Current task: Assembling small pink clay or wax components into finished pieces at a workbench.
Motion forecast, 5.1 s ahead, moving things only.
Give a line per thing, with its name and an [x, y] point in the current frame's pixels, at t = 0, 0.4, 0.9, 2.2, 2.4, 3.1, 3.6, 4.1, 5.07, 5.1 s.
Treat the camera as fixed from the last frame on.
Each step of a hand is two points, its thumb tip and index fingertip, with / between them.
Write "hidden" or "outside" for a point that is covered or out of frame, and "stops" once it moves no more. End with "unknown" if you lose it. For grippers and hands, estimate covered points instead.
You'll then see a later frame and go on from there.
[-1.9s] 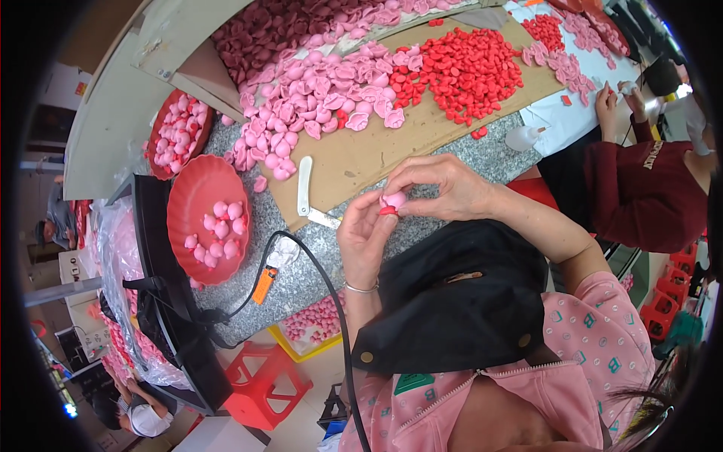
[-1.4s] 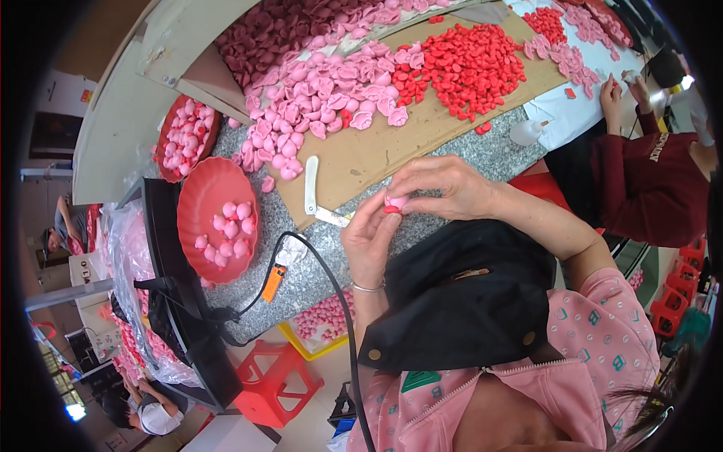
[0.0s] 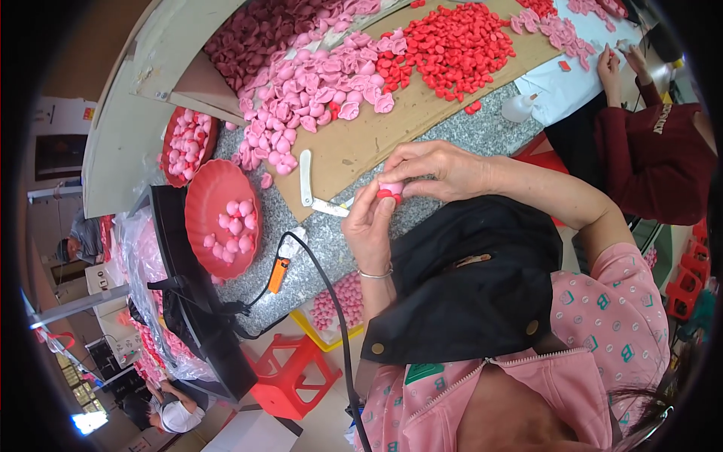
pink toy half with red base: [390, 192] [379, 201] [352, 223] [345, 240] [352, 231] [371, 208] [390, 176] [383, 187] [377, 205] [378, 205]
pink toy half shell: [393, 184] [384, 193] [356, 216] [349, 234] [357, 224] [377, 206] [395, 176] [389, 183] [381, 197] [381, 197]
left hand: [390, 199]/[377, 177] [393, 210]/[373, 181] [367, 223]/[350, 207] [352, 243]/[337, 235] [362, 233]/[346, 224] [393, 206]/[373, 193] [406, 187]/[382, 164] [395, 189]/[380, 173] [381, 202]/[372, 192] [381, 202]/[373, 192]
right hand: [406, 194]/[387, 184] [396, 203]/[374, 186] [371, 220]/[354, 211] [357, 240]/[351, 229] [365, 231]/[358, 220] [382, 204]/[377, 198] [408, 179]/[401, 168] [403, 193]/[394, 169] [383, 204]/[381, 192] [384, 205]/[381, 192]

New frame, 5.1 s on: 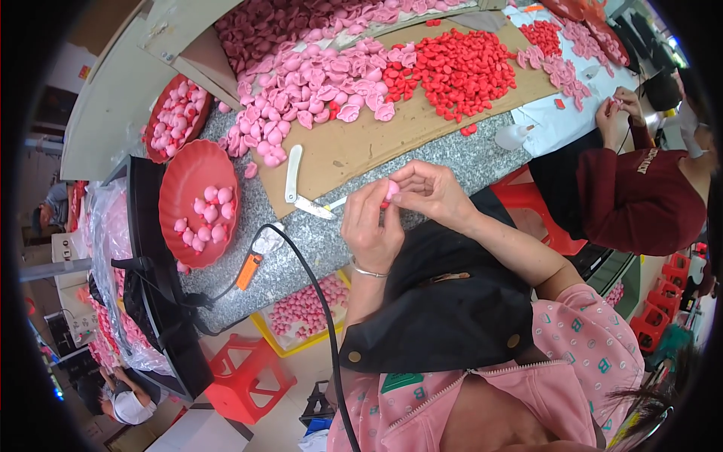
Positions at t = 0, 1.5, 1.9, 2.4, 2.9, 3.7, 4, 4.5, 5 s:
pink toy half with red base: [387, 197] [369, 219] [374, 216] [385, 217] [391, 208] [358, 189] [361, 179] [388, 184] [395, 182]
pink toy half shell: [392, 189] [380, 208] [382, 203] [390, 205] [394, 199] [397, 169] [408, 163] stops
translucent glue bottle: [511, 137] [511, 137] [511, 137] [511, 137] [511, 137] [511, 137] [511, 137] [512, 134] [471, 175]
left hand: [390, 194]/[386, 181] [381, 221]/[374, 204] [386, 217]/[376, 199] [396, 221]/[389, 201] [402, 214]/[394, 193] [369, 203]/[349, 170] [358, 194]/[350, 164] [382, 198]/[374, 167] [386, 193]/[380, 163]
right hand: [394, 197]/[391, 184] [388, 215]/[380, 210] [383, 214]/[379, 207] [392, 218]/[389, 209] [403, 205]/[395, 199] [401, 167]/[392, 157] [482, 176]/[497, 161] [510, 136]/[519, 111] [488, 180]/[486, 135]

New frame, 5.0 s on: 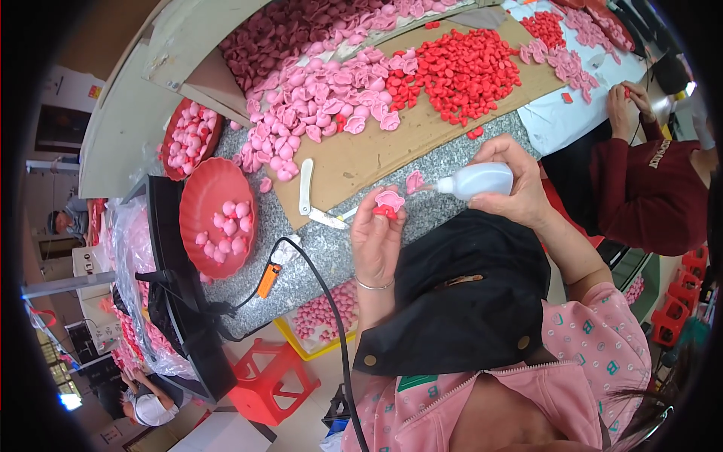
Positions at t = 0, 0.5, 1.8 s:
translucent glue bottle: [478, 182] [459, 187] [451, 189]
right hand: [473, 201]/[470, 157] [456, 208]/[456, 172] [448, 211]/[447, 177]

